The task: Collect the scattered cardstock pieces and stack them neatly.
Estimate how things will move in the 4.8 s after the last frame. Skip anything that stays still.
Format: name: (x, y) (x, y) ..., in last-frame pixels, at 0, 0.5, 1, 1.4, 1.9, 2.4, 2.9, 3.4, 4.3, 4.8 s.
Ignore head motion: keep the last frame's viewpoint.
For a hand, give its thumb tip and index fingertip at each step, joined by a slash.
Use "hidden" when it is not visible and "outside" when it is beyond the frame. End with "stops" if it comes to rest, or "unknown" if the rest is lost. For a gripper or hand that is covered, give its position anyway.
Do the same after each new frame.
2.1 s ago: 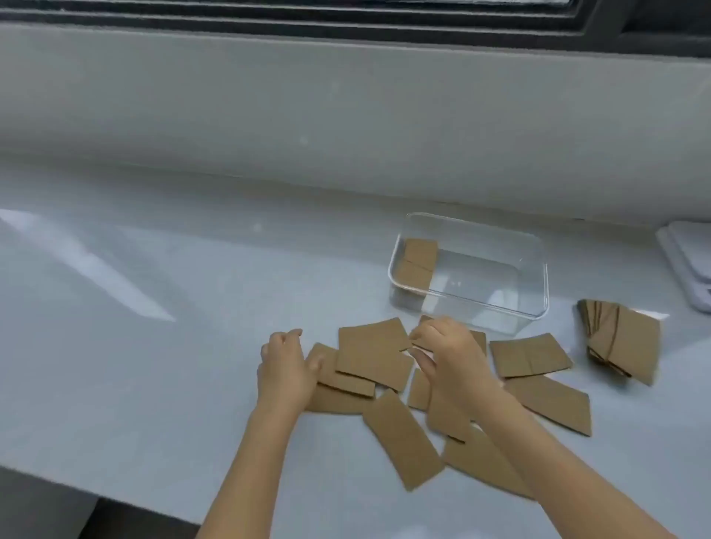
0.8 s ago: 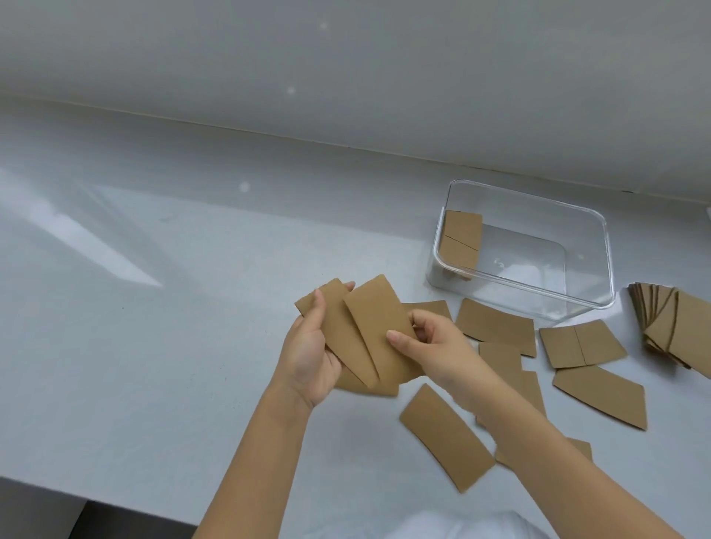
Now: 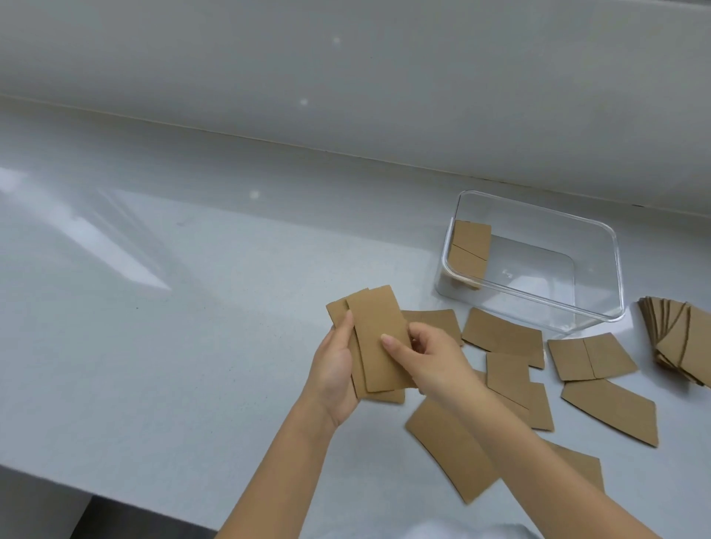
brown cardstock stack: (355, 345) (278, 345) (294, 351) (323, 358) (336, 367) (353, 388) (392, 460) (393, 401) (427, 448) (457, 470)
brown cardstock piece: (387, 397) (387, 397) (345, 387) (422, 327) (418, 324) (430, 339) (407, 427) hidden hidden hidden
brown cardstock piece: (432, 323) (432, 323) (432, 323) (432, 323) (432, 323) (415, 307) (417, 452) hidden hidden hidden
brown cardstock piece: (509, 381) (509, 381) (509, 381) (509, 381) (509, 381) (509, 381) (509, 381) (509, 381) (568, 427) (568, 437)
left hand: (350, 310)/(382, 314) (282, 319)/(278, 291) (289, 309)/(291, 301) (314, 300)/(328, 307) (338, 312)/(351, 312) (366, 328)/(381, 336) (462, 403)/(449, 404) (422, 386)/(400, 311) (401, 369)/(406, 375) (430, 384)/(432, 385)
right hand: (381, 333)/(386, 351) (376, 351)/(386, 332) (358, 393)/(357, 368) (437, 335)/(426, 295) (437, 343)/(432, 305) (438, 337)/(444, 344) (424, 402)/(423, 342) (443, 434)/(459, 391) (501, 393)/(518, 381) (497, 403)/(529, 368)

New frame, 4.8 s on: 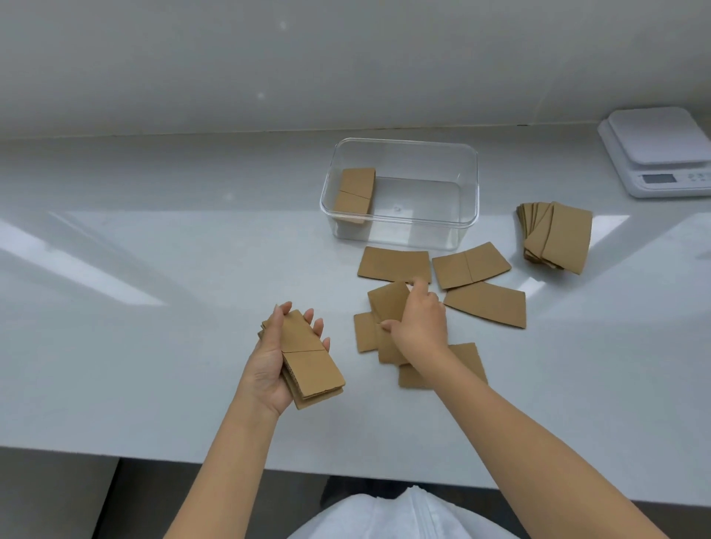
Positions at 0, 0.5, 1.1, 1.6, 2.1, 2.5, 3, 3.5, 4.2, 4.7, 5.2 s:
brown cardstock stack: (303, 359) (283, 353) (276, 332) (276, 336) (331, 321) (329, 313) (280, 320) (275, 326) (288, 300) (303, 295) (319, 302)
brown cardstock piece: (391, 317) (393, 326) (342, 315) (337, 325) (341, 284) hidden hidden hidden hidden hidden hidden
brown cardstock piece: (367, 331) (367, 331) (326, 331) (322, 347) (314, 312) hidden hidden hidden hidden hidden hidden
brown cardstock piece: (450, 368) (450, 368) (450, 368) (450, 368) (450, 368) (450, 368) (418, 351) (392, 345) (338, 257) (353, 275) (473, 271)
brown cardstock piece: (394, 264) (394, 264) (394, 264) (394, 264) (394, 264) (394, 264) (394, 264) (394, 264) (331, 265) (357, 295) (470, 281)
left hand: (289, 301)/(297, 304) (266, 300)/(275, 302) (260, 280)/(269, 283) (262, 286)/(272, 288) (333, 263)/(358, 249) (334, 293)/(325, 241) (268, 279)/(276, 259) (266, 287)/(270, 269) (275, 262)/(280, 252) (293, 253)/(298, 242) (310, 260)/(315, 246)
right hand: (384, 318)/(412, 284) (396, 298)/(392, 305) (350, 306)/(367, 298) (343, 321)/(348, 294) (343, 261)/(337, 243) (392, 276)/(395, 262) (411, 354)/(432, 331) (388, 352)/(400, 318) (339, 263)/(359, 250) (354, 271)/(371, 270) (479, 266)/(471, 251)

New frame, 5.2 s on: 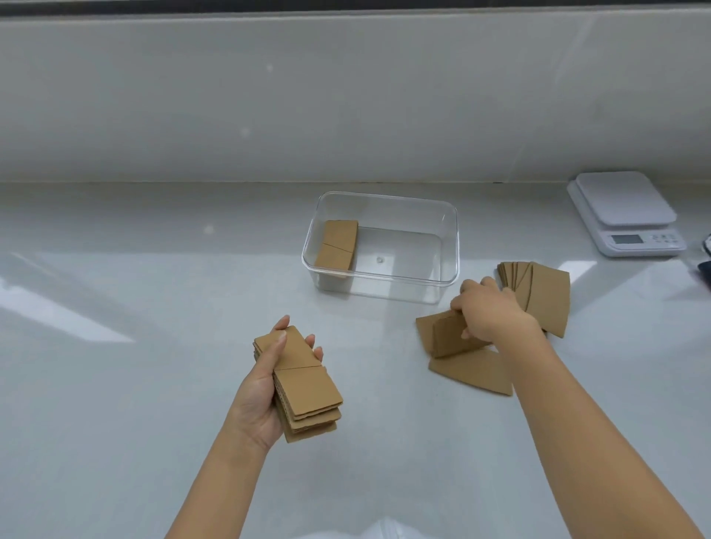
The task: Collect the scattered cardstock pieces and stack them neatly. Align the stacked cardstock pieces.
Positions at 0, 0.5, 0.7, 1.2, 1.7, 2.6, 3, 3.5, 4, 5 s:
brown cardstock stack: (299, 380) (298, 390) (298, 393) (297, 394) (295, 395) (321, 462) (305, 404) (286, 375) (378, 387) (571, 317)
brown cardstock piece: (458, 332) (450, 337) (451, 342) (450, 376) (446, 378) (317, 474) hidden hidden hidden hidden
brown cardstock piece: (429, 331) (448, 353) (448, 354) hidden hidden hidden hidden hidden hidden hidden
brown cardstock piece: (474, 370) (474, 370) (474, 370) (451, 393) (449, 395) hidden hidden hidden hidden hidden
left hand: (290, 334)/(296, 316) (291, 343)/(294, 323) (290, 345)/(294, 325) (288, 349)/(292, 326) (283, 347)/(289, 326) (328, 391)/(384, 394) (298, 386)/(309, 321) (300, 369)/(283, 297) (364, 372)/(368, 366) (575, 291)/(544, 278)
right hand: (464, 330)/(456, 313) (450, 339)/(454, 308) (452, 337)/(455, 317) (442, 369)/(463, 365) (441, 370)/(460, 360) (325, 425)/(306, 339) (315, 357)/(330, 320) (304, 399)/(292, 400) (387, 414)/(387, 396) (567, 311)/(554, 300)

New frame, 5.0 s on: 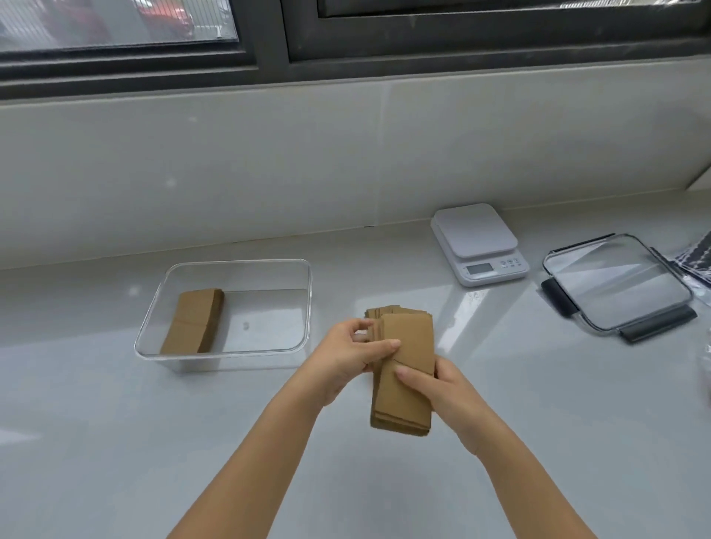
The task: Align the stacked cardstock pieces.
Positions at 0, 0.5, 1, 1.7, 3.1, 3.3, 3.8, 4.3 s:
brown cardstock stack: (403, 370) (411, 332) (394, 337) (377, 378) (255, 472) (255, 471) (250, 475) (250, 483)
fanned pile of brown cardstock: (380, 315) (381, 336) hidden hidden hidden hidden hidden hidden
left hand: (399, 344)/(384, 330) (378, 331)/(389, 329) (376, 322)/(389, 324) (362, 364)/(380, 362) (222, 494)/(225, 446) (222, 497)/(226, 446) (232, 499)/(230, 454) (239, 503)/(235, 451)
right hand: (394, 366)/(389, 353) (404, 326)/(412, 329) (380, 332)/(413, 319) (358, 377)/(380, 367) (264, 494)/(272, 442) (259, 502)/(252, 417) (252, 494)/(259, 447) (246, 509)/(262, 454)

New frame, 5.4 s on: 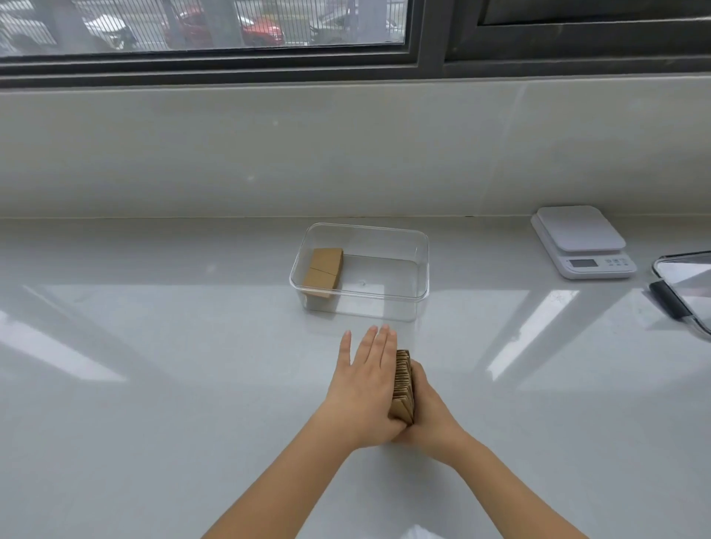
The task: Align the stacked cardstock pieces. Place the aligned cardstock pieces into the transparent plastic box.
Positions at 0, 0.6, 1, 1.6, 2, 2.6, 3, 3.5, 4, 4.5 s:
brown cardstock stack: (400, 386) (407, 386) (405, 387) (382, 382) (371, 393) (394, 317) (391, 297) (385, 254) (396, 301) (407, 339)
transparent plastic box: (360, 269) (360, 269) (360, 269) (360, 269) (360, 269) (360, 269) (360, 269) (360, 269) (364, 291) (369, 334)
left hand: (407, 407)/(392, 324) (430, 407)/(396, 323) (441, 406)/(400, 320) (391, 366)/(386, 350) (352, 373)/(365, 367) (391, 334)/(393, 311) (388, 307)/(385, 288) (388, 254)/(377, 257) (399, 298)/(385, 303) (412, 342)/(397, 341)
right hand: (375, 432)/(387, 361) (387, 407)/(390, 386) (373, 400)/(379, 357) (379, 398)/(387, 370) (377, 408)/(383, 369) (361, 309)/(384, 301) (364, 281)/(376, 286) (420, 266)/(434, 258) (438, 303)/(437, 298) (451, 337)/(445, 331)

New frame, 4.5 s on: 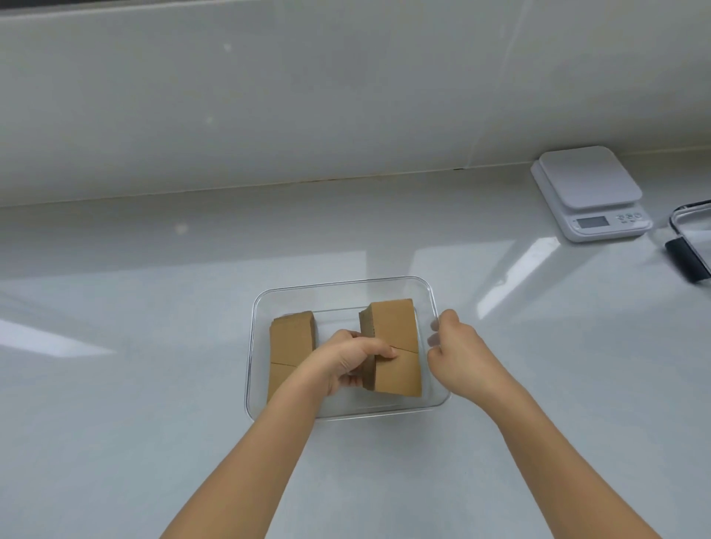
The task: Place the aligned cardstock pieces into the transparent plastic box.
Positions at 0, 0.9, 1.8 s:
brown cardstock stack: (393, 347) (401, 350) (413, 352)
left hand: (399, 355)/(381, 345) (401, 357)/(394, 338) (409, 338)/(406, 323)
right hand: (445, 347)/(438, 335) (445, 351)/(435, 340) (447, 322)/(446, 341)

